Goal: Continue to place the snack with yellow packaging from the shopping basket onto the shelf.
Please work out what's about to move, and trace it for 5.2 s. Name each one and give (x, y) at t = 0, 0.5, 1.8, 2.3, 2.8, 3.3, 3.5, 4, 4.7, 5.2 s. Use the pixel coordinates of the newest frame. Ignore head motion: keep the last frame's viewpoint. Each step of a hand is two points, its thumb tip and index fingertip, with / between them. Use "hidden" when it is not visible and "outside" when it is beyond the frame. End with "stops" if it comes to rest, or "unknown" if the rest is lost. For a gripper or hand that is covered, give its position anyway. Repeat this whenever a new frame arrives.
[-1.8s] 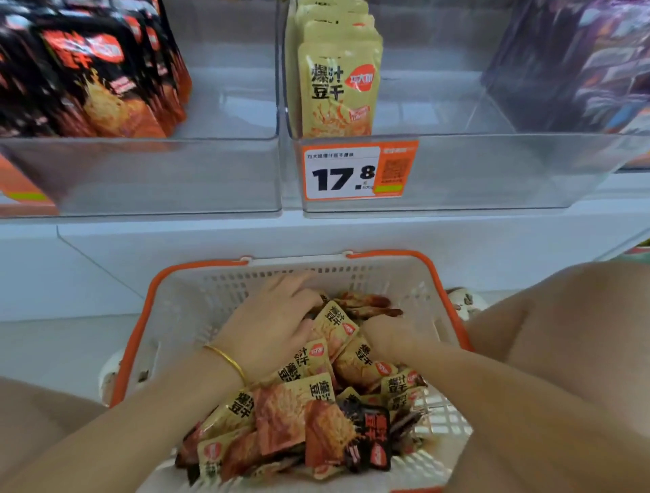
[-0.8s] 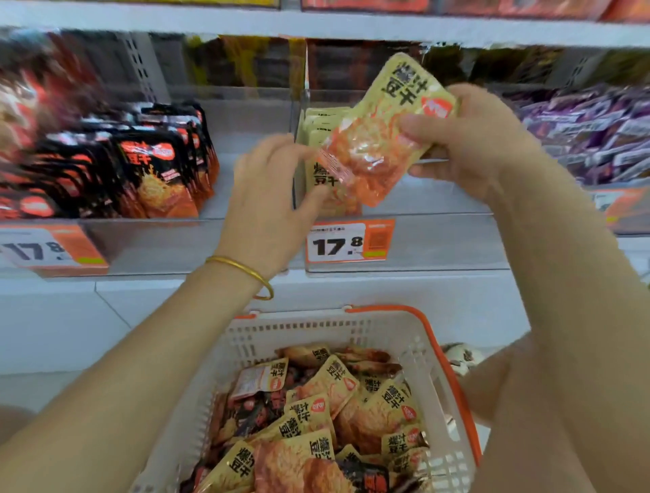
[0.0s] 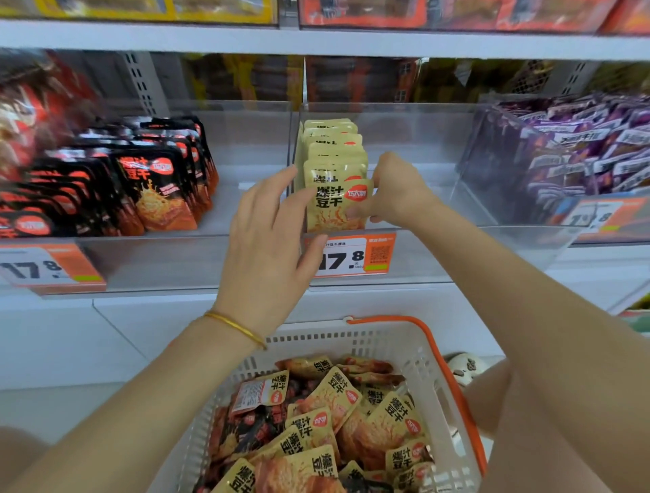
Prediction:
yellow snack packet: hidden hidden (445, 201) (437, 149) (344, 204) (337, 198) stops
yellow snack packet: hidden hidden hidden hidden hidden hidden hidden hidden (343, 373) (397, 139)
left hand: (321, 233)/(308, 193) (306, 373)/(309, 360) (342, 229)/(333, 232) (323, 175)/(332, 173) (308, 186)/(312, 179) (325, 226)/(307, 224) (326, 234)/(316, 224) (315, 365)/(319, 358) (339, 368)/(336, 363) (313, 195)/(304, 164)
right hand: (340, 211)/(367, 179) (332, 387)/(339, 383) (466, 199)/(471, 197) (458, 154)/(467, 136) (347, 208)/(371, 190) (338, 205)/(370, 171) (347, 199)/(381, 168) (377, 390)/(374, 375) (348, 345)/(351, 335) (421, 130)/(433, 121)

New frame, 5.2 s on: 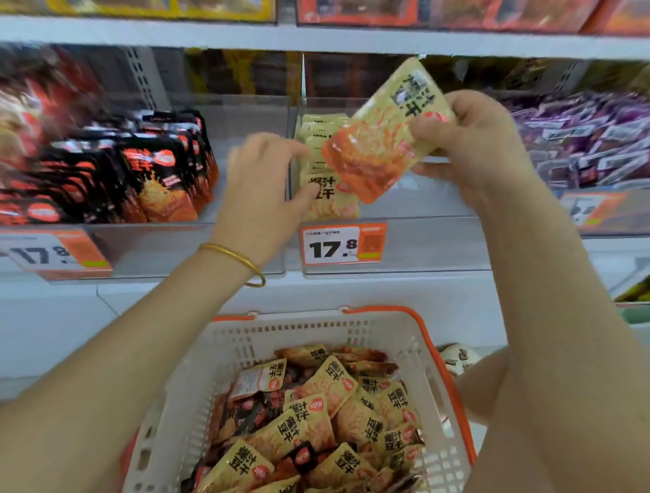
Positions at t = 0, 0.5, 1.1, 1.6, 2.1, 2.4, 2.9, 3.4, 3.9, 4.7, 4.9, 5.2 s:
yellow snack packet: (388, 132) (333, 196) (329, 198) (329, 198) (329, 198) (329, 198) hidden hidden hidden hidden hidden hidden
yellow snack packet: (329, 383) (329, 383) (329, 383) (328, 382) (326, 357) (385, 187) (342, 192) (333, 198) (333, 198) (333, 198) (333, 198) hidden
yellow snack packet: hidden hidden hidden hidden hidden (331, 397) (331, 397) (331, 397) (324, 400) (323, 338) (379, 224) (371, 164)
left hand: (309, 185)/(300, 156) (315, 214)/(304, 216) (301, 312)/(307, 305) (296, 351)/(299, 347) (318, 334)/(312, 331) (327, 207)/(318, 178) (308, 217)/(305, 187) (309, 227)/(307, 217) (292, 356)/(294, 351) (312, 313)/(314, 288) (312, 227)/(315, 201) (298, 190)/(303, 160)
right hand: (411, 124)/(421, 116) (335, 197)/(356, 162) (322, 302)/(337, 286) (317, 415)/(316, 397) (334, 340)/(337, 325) (395, 195)/(413, 166) (353, 189)/(366, 179) (354, 195)/(387, 176) (331, 397)/(337, 371) (336, 326)/(334, 315) (405, 221)/(416, 208) (402, 157)/(410, 146)

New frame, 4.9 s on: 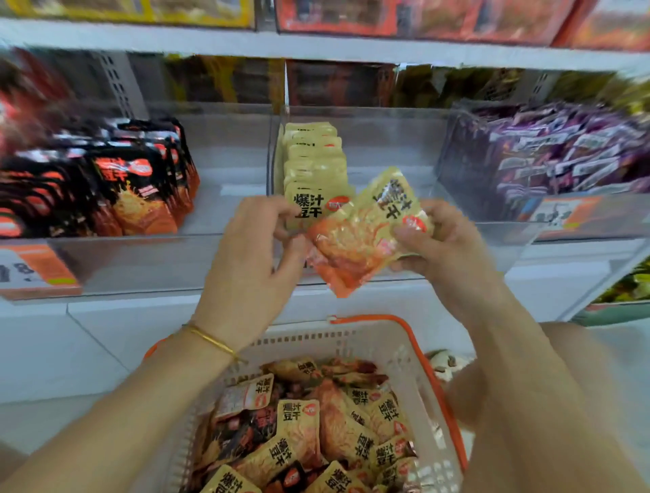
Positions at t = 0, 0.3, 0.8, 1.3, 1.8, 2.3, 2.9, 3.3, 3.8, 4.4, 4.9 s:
yellow snack packet: (366, 232) (356, 171) (321, 208) (312, 214) (312, 214) (312, 214) hidden hidden hidden hidden hidden
yellow snack packet: (299, 426) (299, 426) (299, 426) (299, 426) (287, 412) (385, 185) (321, 215) stops
yellow snack packet: hidden hidden hidden hidden hidden hidden hidden hidden hidden (337, 354) (375, 160)
left hand: (297, 237)/(299, 210) (281, 199)/(286, 167) (296, 230)/(298, 218) (274, 379)/(274, 379) (274, 360)/(278, 350) (275, 226)/(285, 196) (280, 222)/(302, 186) (297, 301)/(319, 276) (291, 370)/(298, 363) (327, 349)/(321, 341) (295, 214)/(295, 181)
right hand: (391, 229)/(401, 216) (386, 164)/(394, 153) (331, 204)/(358, 185) (313, 402)/(316, 384) (304, 406)/(300, 395) (420, 190)/(435, 178) (339, 206)/(344, 193) (371, 270)/(367, 264) (383, 394)/(379, 390) (348, 326)/(344, 319) (404, 168)/(410, 154)

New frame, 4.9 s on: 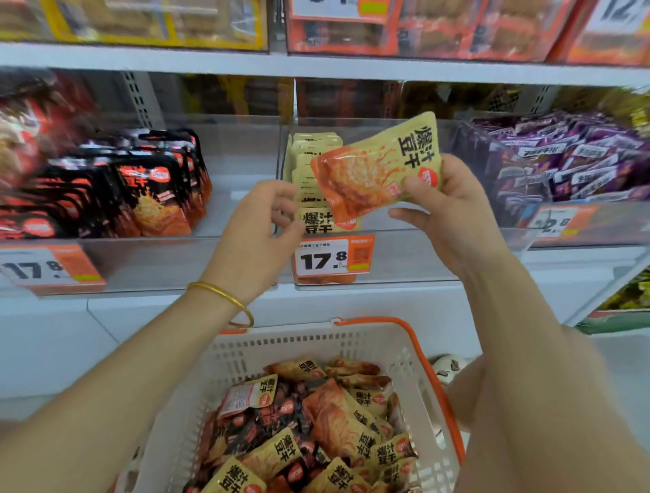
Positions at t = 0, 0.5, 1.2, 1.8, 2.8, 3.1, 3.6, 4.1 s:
yellow snack packet: (376, 170) (334, 197) (327, 216) stops
yellow snack packet: hidden hidden hidden hidden hidden hidden (355, 374) (339, 370)
left hand: (301, 219)/(301, 189) (320, 188)/(319, 155) (307, 203)/(313, 198) (295, 209)/(298, 206) (315, 354)/(324, 345) (315, 353)/(324, 346) (313, 353)/(322, 345) (349, 358)/(347, 339)
right hand: (403, 178)/(408, 165) (341, 191)/(346, 164) (344, 201)/(350, 198) (333, 209)/(342, 210) (366, 361)/(367, 358) (374, 388)/(369, 380) (378, 360)/(370, 357) (355, 351)/(348, 333)

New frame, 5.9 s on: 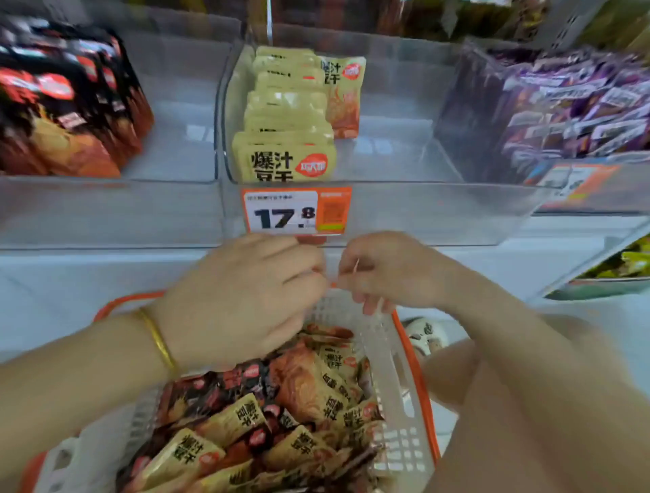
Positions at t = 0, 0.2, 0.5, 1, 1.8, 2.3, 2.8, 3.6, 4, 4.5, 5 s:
yellow snack packet: hidden hidden hidden (291, 327) (365, 100) (345, 94) stops
yellow snack packet: hidden hidden hidden hidden hidden hidden hidden hidden (330, 359) (297, 338) (425, 72)
right hand: (339, 282)/(344, 286) (345, 346)/(346, 352) (339, 366)/(330, 356) (321, 319)/(311, 318) (351, 110)/(368, 99) (350, 102)/(366, 87) (354, 104)/(369, 93) (329, 375)/(335, 370) (320, 377)/(330, 376) (310, 304)/(313, 309) (428, 93)/(424, 88)

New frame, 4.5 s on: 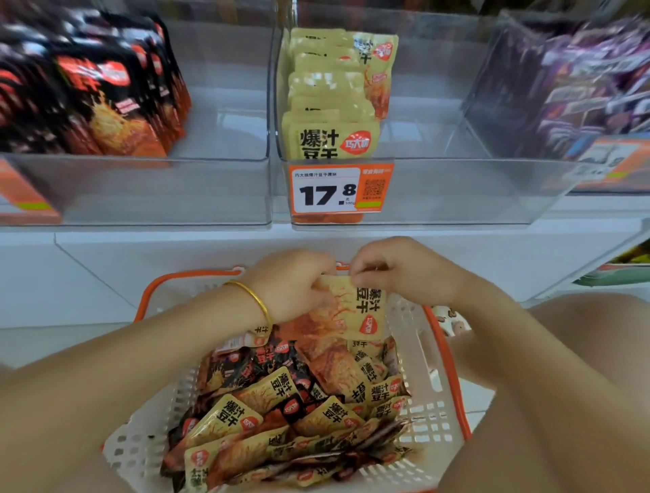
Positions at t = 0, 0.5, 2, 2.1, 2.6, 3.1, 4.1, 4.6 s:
yellow snack packet: (337, 308) (476, 46) (375, 73) (375, 73) (375, 73) (375, 73) (375, 73) hidden
yellow snack packet: hidden hidden hidden hidden hidden (342, 314) (451, 64) (383, 87)
left hand: (340, 293)/(333, 278) (380, 72)/(359, 47) (340, 106)/(339, 93) (352, 109)/(353, 96) (312, 302)/(308, 303) (299, 301)/(288, 300) (353, 94)/(340, 86) (328, 108)/(326, 100)
right hand: (348, 277)/(350, 282) (474, 68)/(472, 62) (395, 74)/(404, 76) (407, 43)/(412, 46) (349, 346)/(361, 348) (346, 329)/(348, 310) (444, 79)/(445, 69) (373, 98)/(388, 85)

